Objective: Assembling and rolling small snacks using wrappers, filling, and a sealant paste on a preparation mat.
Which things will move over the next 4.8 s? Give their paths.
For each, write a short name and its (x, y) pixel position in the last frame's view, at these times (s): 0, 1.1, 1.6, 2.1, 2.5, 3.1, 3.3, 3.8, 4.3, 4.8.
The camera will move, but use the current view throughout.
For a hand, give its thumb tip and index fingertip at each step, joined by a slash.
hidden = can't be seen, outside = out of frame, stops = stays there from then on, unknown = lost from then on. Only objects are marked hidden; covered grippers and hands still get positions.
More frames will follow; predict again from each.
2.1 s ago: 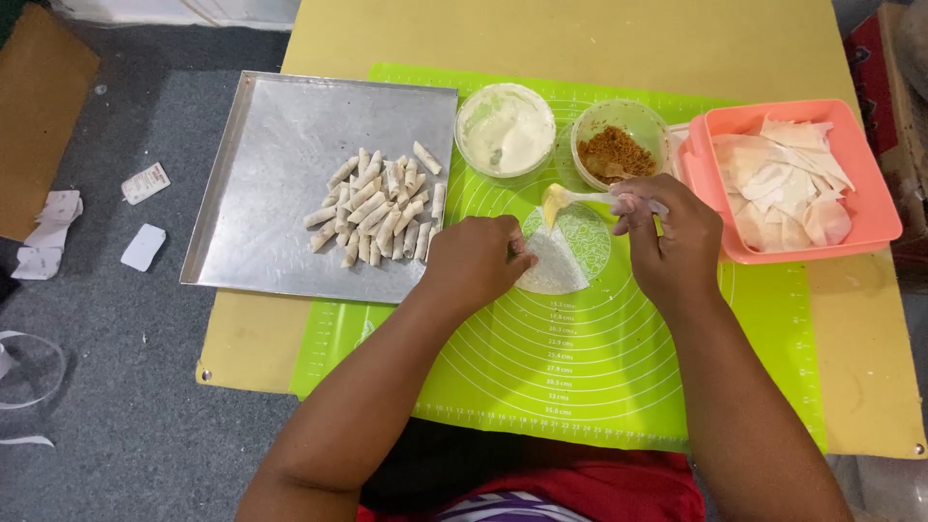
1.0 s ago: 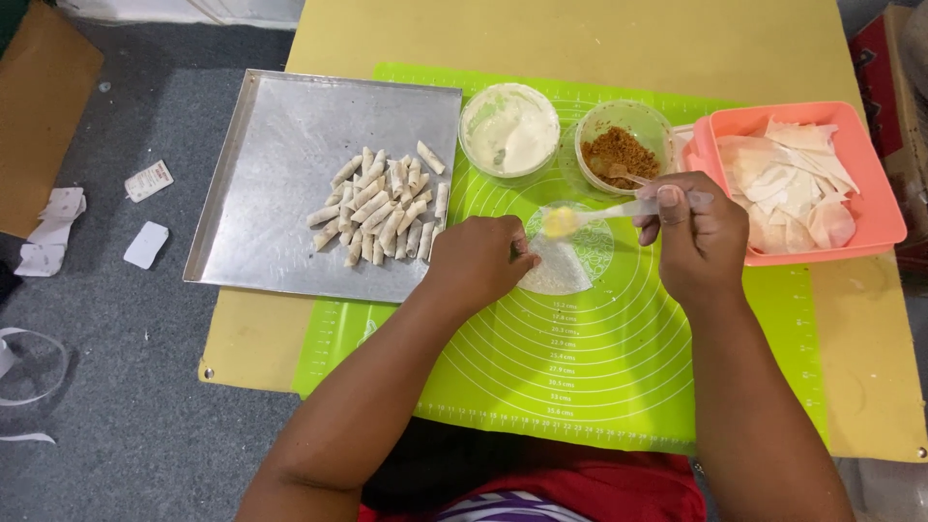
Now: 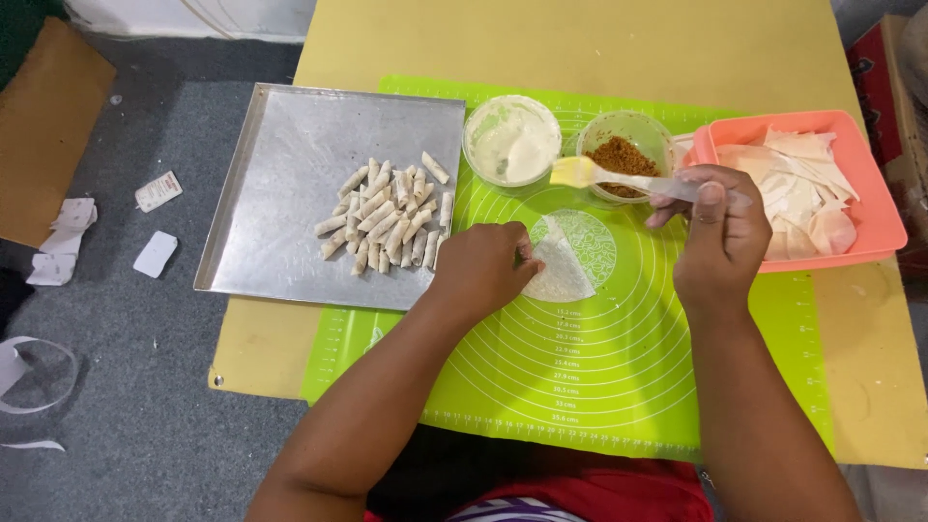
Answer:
pastry brush with yellow head: (626, 180) (539, 111) stops
small clear plastic spoon: (634, 185) (634, 185) (634, 185) (645, 172) (654, 162) (643, 171) (637, 181) (642, 169) (657, 166) (598, 244)
left hand: (541, 264)/(518, 263) (529, 225)/(521, 185) (589, 229)/(582, 197) (601, 231)/(589, 176) (596, 239)/(587, 181) (593, 243)/(592, 188) (594, 242)/(593, 189) (595, 244)/(594, 188) (577, 223)/(566, 172) (525, 264)/(517, 253)
right hand: (713, 186)/(688, 180) (604, 70)/(592, 51) (668, 215)/(667, 182) (692, 155)/(702, 162) (679, 161)/(682, 168) (657, 173)/(664, 175) (641, 190)/(646, 194) (681, 168)/(674, 176) (711, 164)/(699, 173) (638, 232)/(628, 240)

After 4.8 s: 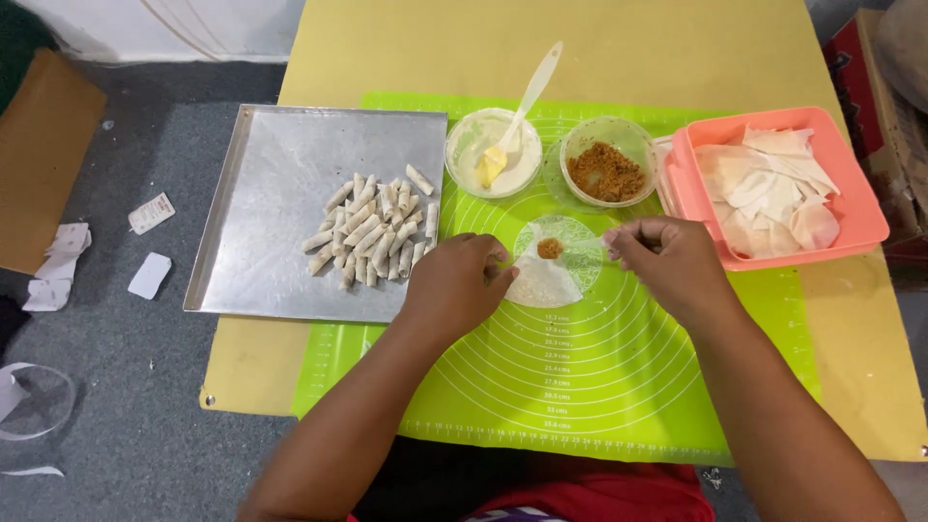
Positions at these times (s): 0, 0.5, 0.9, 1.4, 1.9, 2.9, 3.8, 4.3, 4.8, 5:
small clear plastic spoon: (579, 248) (571, 269) (566, 273) (567, 271) (626, 181) (623, 197) stops
left hand: (508, 271)/(501, 260) (507, 278)/(502, 263) (507, 280)/(502, 264) (513, 280)/(506, 269) (512, 276)/(495, 273) (505, 283)/(496, 281) (520, 279)/(513, 266) (530, 281)/(530, 257) (528, 278)/(528, 251) (528, 278)/(528, 249)
right hand: (619, 235)/(610, 242) (609, 272)/(605, 267) (601, 278)/(595, 271) (602, 278)/(601, 268) (662, 206)/(660, 216) (576, 292)/(578, 288) (583, 286)/(573, 277) (567, 279)/(561, 267) (557, 286)/(550, 279) (558, 291)/(547, 281)

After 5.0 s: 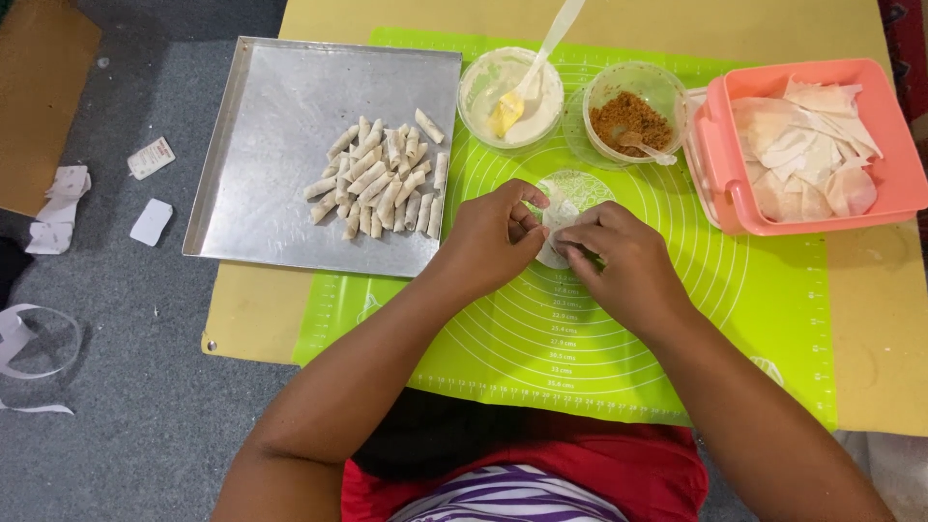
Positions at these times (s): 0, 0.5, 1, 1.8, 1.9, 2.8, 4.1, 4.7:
left hand: (540, 234)/(541, 203) (542, 231)/(549, 206) (553, 244)/(558, 219) (545, 251)/(552, 248) (542, 249)/(553, 249) (553, 246)/(554, 240) (546, 247)/(547, 235) (551, 242)/(545, 238)
right hand: (570, 249)/(559, 238) (564, 252)/(558, 242) (574, 254)/(576, 225) (588, 265)/(573, 258) (584, 265)/(575, 258) (580, 246)/(576, 240) (581, 249)/(572, 235) (575, 243)/(577, 239)

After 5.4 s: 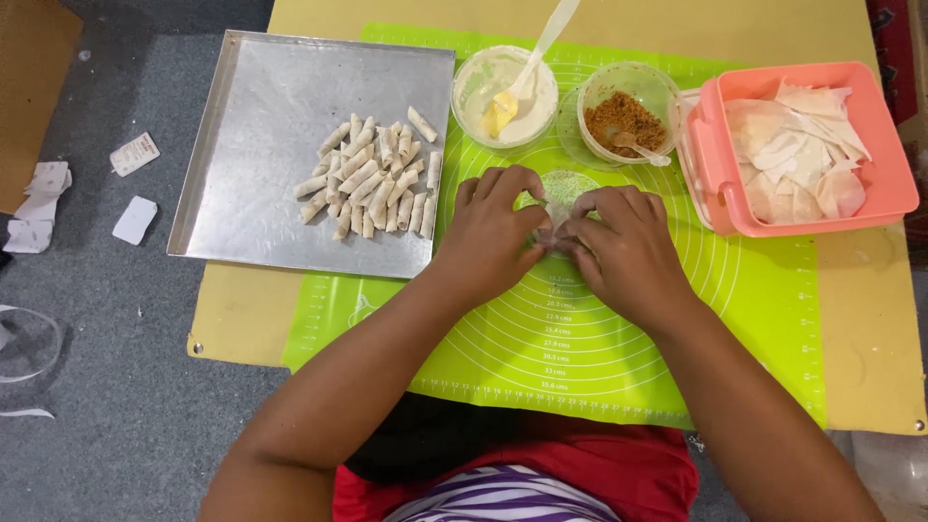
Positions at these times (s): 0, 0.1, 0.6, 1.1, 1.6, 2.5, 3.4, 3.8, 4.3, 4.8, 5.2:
left hand: (543, 243)/(537, 232) (545, 240)/(536, 231) (549, 250)/(539, 231) (541, 243)/(537, 234) (547, 238)/(545, 231) (548, 236)/(541, 229) (543, 228)/(538, 224) (542, 227)/(537, 224) (548, 229)/(538, 229) (545, 228)/(539, 218) (537, 216)/(532, 218)
right hand: (570, 243)/(571, 238) (572, 241)/(571, 236) (580, 245)/(574, 239) (577, 242)/(575, 238) (575, 242)/(575, 233) (576, 230)/(576, 231) (573, 231)/(573, 224) (571, 218)/(577, 216) (577, 220)/(581, 219) (570, 222)/(571, 223) (581, 217)/(573, 215)

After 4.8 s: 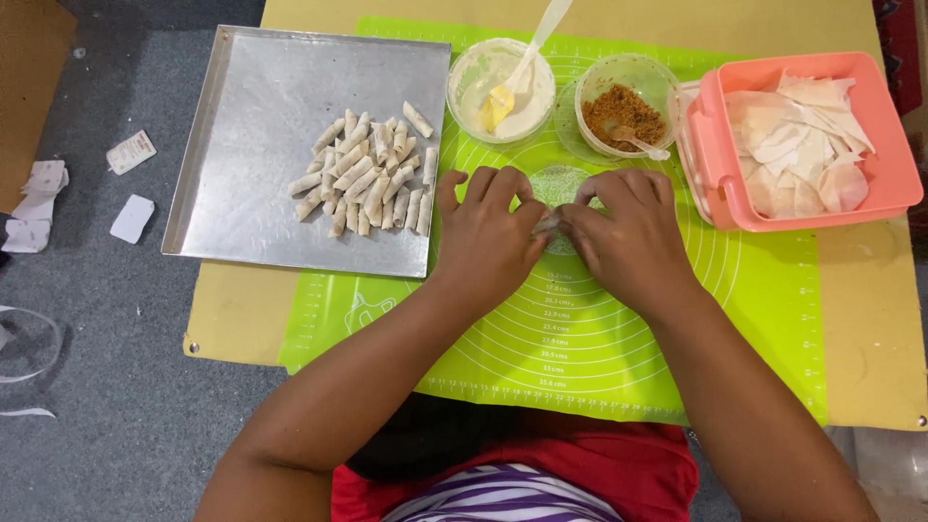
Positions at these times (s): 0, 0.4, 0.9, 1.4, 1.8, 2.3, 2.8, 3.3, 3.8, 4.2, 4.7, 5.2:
thin white snack wrapper: (550, 220) (549, 213) (543, 209) (569, 197) (581, 201) (580, 203) (576, 217) (580, 216) (577, 216) (577, 211) (551, 189) (547, 175)
left hand: (541, 224)/(535, 214) (533, 212)/(528, 214) (530, 212)/(523, 207) (545, 202)/(548, 194) (560, 213)/(558, 209) (558, 207)/(561, 200) (561, 212)/(567, 224) (569, 227)/(567, 234) (560, 204)/(565, 228) (567, 217)/(575, 219) (544, 191)/(554, 195) (536, 184)/(545, 187)
right hand: (566, 217)/(568, 218) (577, 213)/(569, 211) (580, 212)/(561, 203) (597, 201)/(594, 167) (577, 208)/(589, 167) (607, 198)/(597, 163) (584, 214)/(582, 206) (582, 214)/(581, 215) (589, 208)/(588, 207) (596, 200)/(598, 179) (598, 204)/(568, 187) (586, 212)/(553, 198)

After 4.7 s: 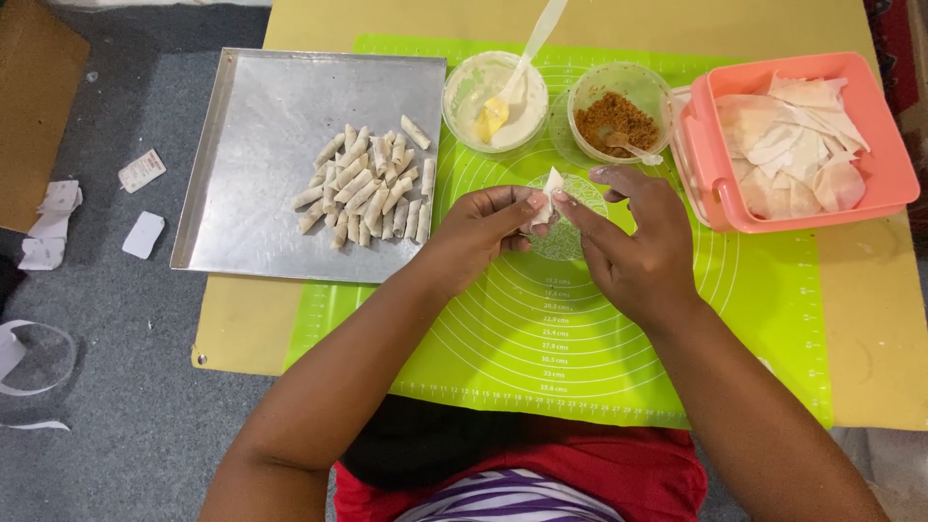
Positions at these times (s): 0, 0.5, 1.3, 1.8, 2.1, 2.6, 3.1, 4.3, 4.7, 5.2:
thin white snack wrapper: (545, 199) (541, 185) (546, 187) (561, 204) (570, 214) (573, 218) (487, 181) (306, 175) hidden hidden
left hand: (538, 201)/(549, 204) (531, 194)/(540, 197) (541, 196)/(549, 198) (549, 213)/(560, 206) (560, 226)/(568, 214) (559, 222)/(572, 213) (481, 194)/(479, 172) (324, 169)/(318, 153) (622, 223)/(624, 188) (758, 238)/(748, 184)
right hand: (591, 213)/(560, 197) (579, 221)/(546, 208) (586, 220)/(556, 202) (591, 207)/(585, 180) (585, 214)/(582, 202) (584, 214)/(582, 204) (557, 226)/(542, 202) (467, 230)/(456, 202) (792, 170)/(791, 161) (810, 146)/(808, 132)

